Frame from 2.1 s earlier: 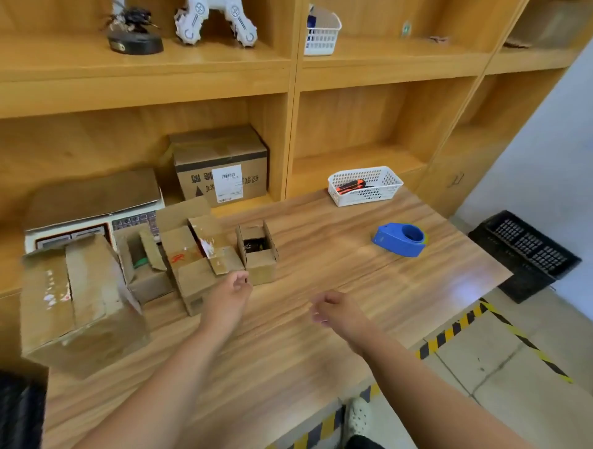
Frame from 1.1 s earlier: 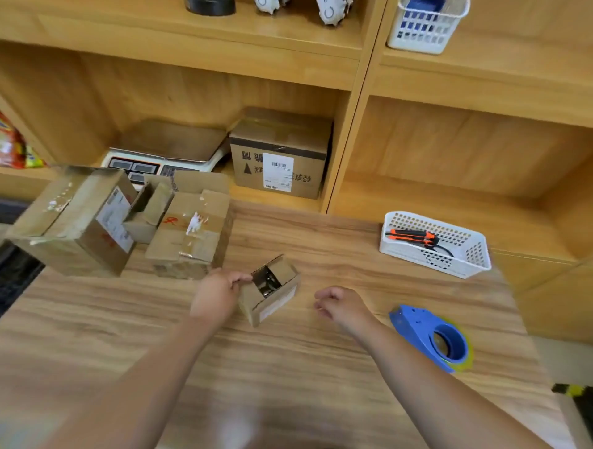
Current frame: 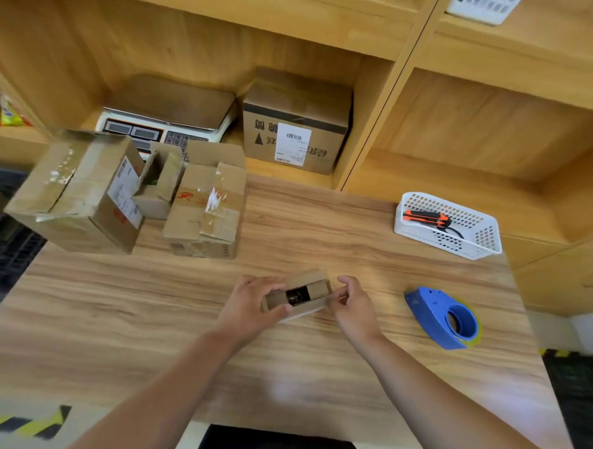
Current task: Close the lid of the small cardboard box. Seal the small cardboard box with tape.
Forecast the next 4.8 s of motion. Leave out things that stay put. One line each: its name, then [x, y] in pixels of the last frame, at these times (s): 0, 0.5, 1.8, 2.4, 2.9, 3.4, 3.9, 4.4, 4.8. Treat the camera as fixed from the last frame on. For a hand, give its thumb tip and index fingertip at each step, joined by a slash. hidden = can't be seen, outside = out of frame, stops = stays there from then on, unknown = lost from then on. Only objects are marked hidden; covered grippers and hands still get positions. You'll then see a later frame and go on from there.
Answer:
small cardboard box: [298, 296] [298, 295] [305, 291] [323, 296] [328, 305] [316, 304] [318, 301] [316, 297] [321, 300]
blue tape dispenser: [443, 318] [443, 318] [443, 318] [443, 318] [443, 318] [443, 318] [442, 314] [426, 314] [394, 278]
left hand: [293, 307]/[286, 284] [279, 303]/[279, 286] [286, 332]/[287, 307] [328, 317]/[336, 305] [335, 282]/[317, 264] [310, 286]/[303, 278] [307, 286]/[295, 275] [306, 286]/[301, 284] [315, 269]/[292, 253]
right hand: [330, 298]/[335, 277] [318, 290]/[329, 271] [322, 291]/[320, 280] [334, 305]/[335, 281] [346, 303]/[348, 282] [336, 308]/[332, 276] [417, 343]/[427, 312] [430, 327]/[438, 317] [406, 304]/[413, 293]

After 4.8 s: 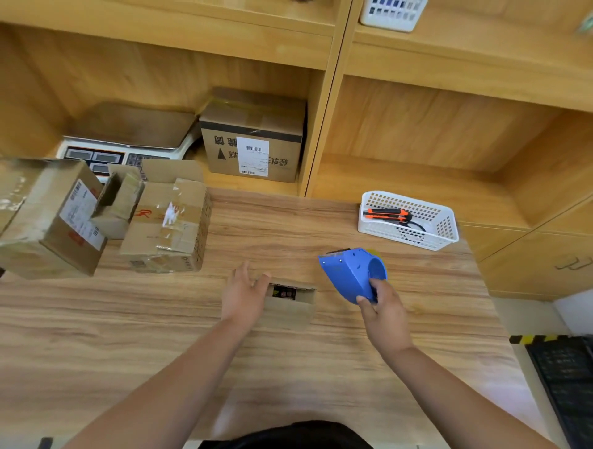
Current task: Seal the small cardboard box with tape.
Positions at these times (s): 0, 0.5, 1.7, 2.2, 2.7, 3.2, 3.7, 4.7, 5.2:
blue tape dispenser: [354, 274] [333, 270] [321, 271] [300, 285] [287, 287] [279, 288] [276, 289] [274, 288] [271, 291]
left hand: [267, 270]/[246, 258] [292, 268]/[310, 244] [238, 253]/[243, 254] [237, 274]/[239, 278] [234, 284]/[230, 292] [232, 291]/[234, 296] [240, 294]/[241, 301] [242, 287]/[245, 296] [237, 299]/[246, 282]
right hand: [359, 296]/[367, 285] [345, 295]/[348, 275] [339, 247]/[349, 263] [320, 262]/[326, 278] [303, 259]/[309, 275] [295, 258]/[303, 271] [293, 257]/[301, 272] [290, 259]/[299, 274] [288, 262]/[296, 275]

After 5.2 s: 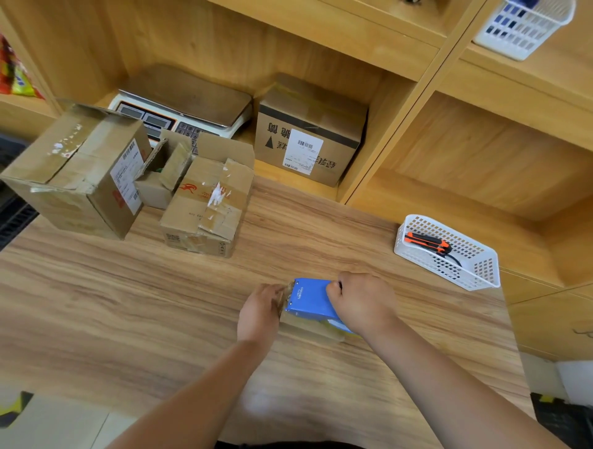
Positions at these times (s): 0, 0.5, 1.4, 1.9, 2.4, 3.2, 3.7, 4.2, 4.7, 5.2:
small cardboard box: [307, 322] [308, 322] [313, 314] [310, 314] [312, 314] [320, 332] [312, 331] [304, 321] [294, 320] [291, 321]
blue tape dispenser: [320, 304] [323, 303] [388, 326] [378, 327] [373, 326] [362, 317] [357, 321] [404, 337] [384, 338] [349, 337]
left hand: [270, 299]/[281, 283] [297, 331]/[296, 270] [294, 337]/[297, 277] [292, 334]/[296, 277] [329, 345]/[343, 286] [320, 352]/[323, 286] [306, 346]/[315, 284] [288, 347]/[302, 286] [274, 348]/[292, 287] [273, 342]/[290, 278]
right hand: [338, 276]/[345, 292] [342, 274]/[347, 291] [392, 349]/[405, 321] [383, 349]/[393, 324] [381, 348]/[392, 328] [368, 346]/[384, 318] [367, 354]/[378, 321] [410, 370]/[423, 339] [392, 366]/[401, 337] [357, 361]/[370, 336]

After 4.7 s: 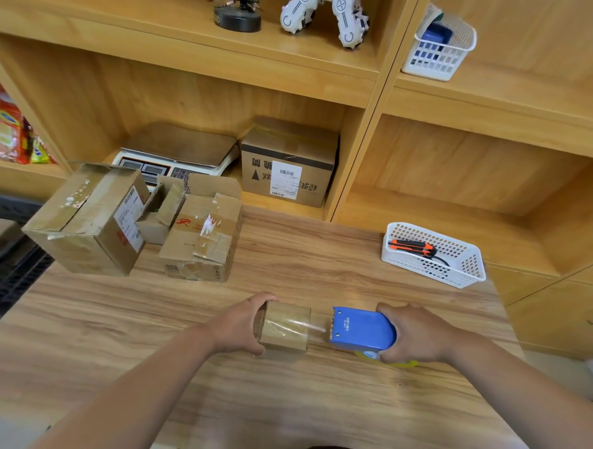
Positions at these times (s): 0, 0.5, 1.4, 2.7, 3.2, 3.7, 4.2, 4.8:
small cardboard box: [284, 328] [281, 329] [291, 347] [292, 337] [296, 339] [285, 333] [301, 329] [299, 333]
blue tape dispenser: [364, 331] [335, 336] [315, 326] [387, 351] [358, 356] [362, 353] [353, 326] [340, 327]
left hand: [266, 354]/[278, 297] [264, 349]/[276, 288] [277, 365]/[280, 308] [276, 356]/[284, 301] [276, 353]/[283, 302] [311, 357]/[315, 316] [292, 359]/[295, 299] [300, 353]/[307, 297]
right hand: [373, 356]/[380, 329] [343, 358]/[354, 333] [324, 347]/[336, 321] [395, 376]/[403, 349] [369, 376]/[375, 352] [372, 377]/[380, 353] [360, 354]/[368, 328] [348, 354]/[357, 327]

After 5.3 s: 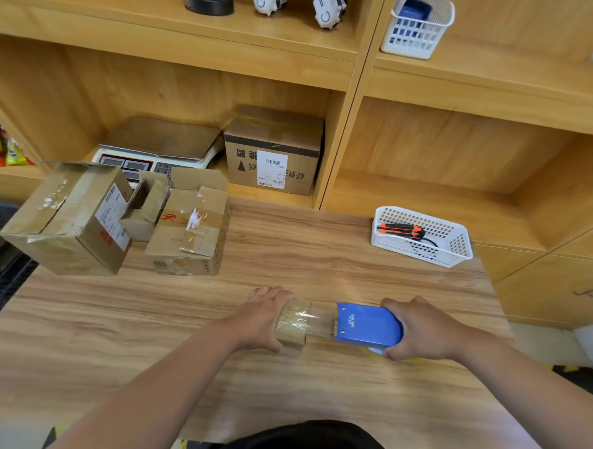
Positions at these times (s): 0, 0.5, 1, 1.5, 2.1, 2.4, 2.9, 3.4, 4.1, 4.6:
blue tape dispenser: [370, 326] [374, 335] [368, 332] [363, 334] [377, 317] [395, 306] [397, 324] stops
left hand: [286, 346]/[296, 291] [320, 323]/[303, 289] [328, 306]/[326, 309] [327, 309]/[325, 313] [324, 306]/[324, 311] [317, 309]/[324, 316] [312, 308]/[325, 309] [317, 316]/[305, 277] [304, 304]/[300, 292] [301, 303]/[298, 298]
right hand: [380, 353]/[385, 325] [384, 358]/[391, 330] [382, 354]/[390, 326] [364, 345]/[378, 333] [380, 335]/[395, 313] [406, 350]/[420, 323] [328, 309]/[332, 317] [324, 308]/[327, 319] [318, 318]/[314, 315] [315, 320]/[316, 312]

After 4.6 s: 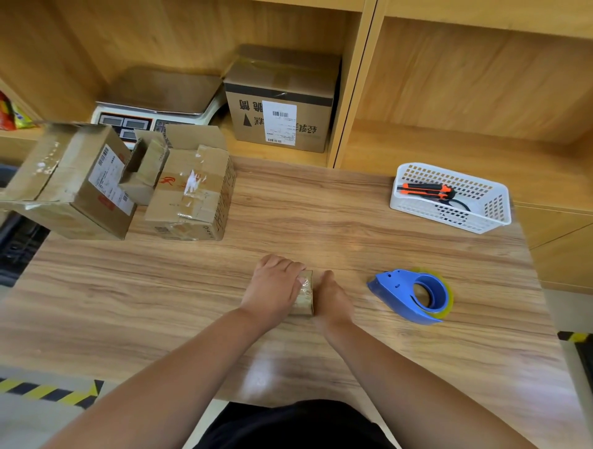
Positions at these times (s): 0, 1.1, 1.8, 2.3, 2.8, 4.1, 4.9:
small cardboard box: [296, 293] [287, 293] [287, 293] [287, 295] [288, 294] [269, 283] [270, 282]
left hand: [301, 275]/[301, 268] [295, 295]/[284, 273] [273, 268]/[281, 271] [272, 269]/[282, 270] [272, 267]/[283, 264] [268, 308]/[245, 264] [254, 275]/[244, 266]
right hand: [320, 291]/[322, 282] [293, 281]/[298, 274] [284, 279]/[302, 280] [296, 269]/[298, 282] [298, 275]/[293, 275] [249, 286]/[311, 258] [258, 270]/[302, 251]

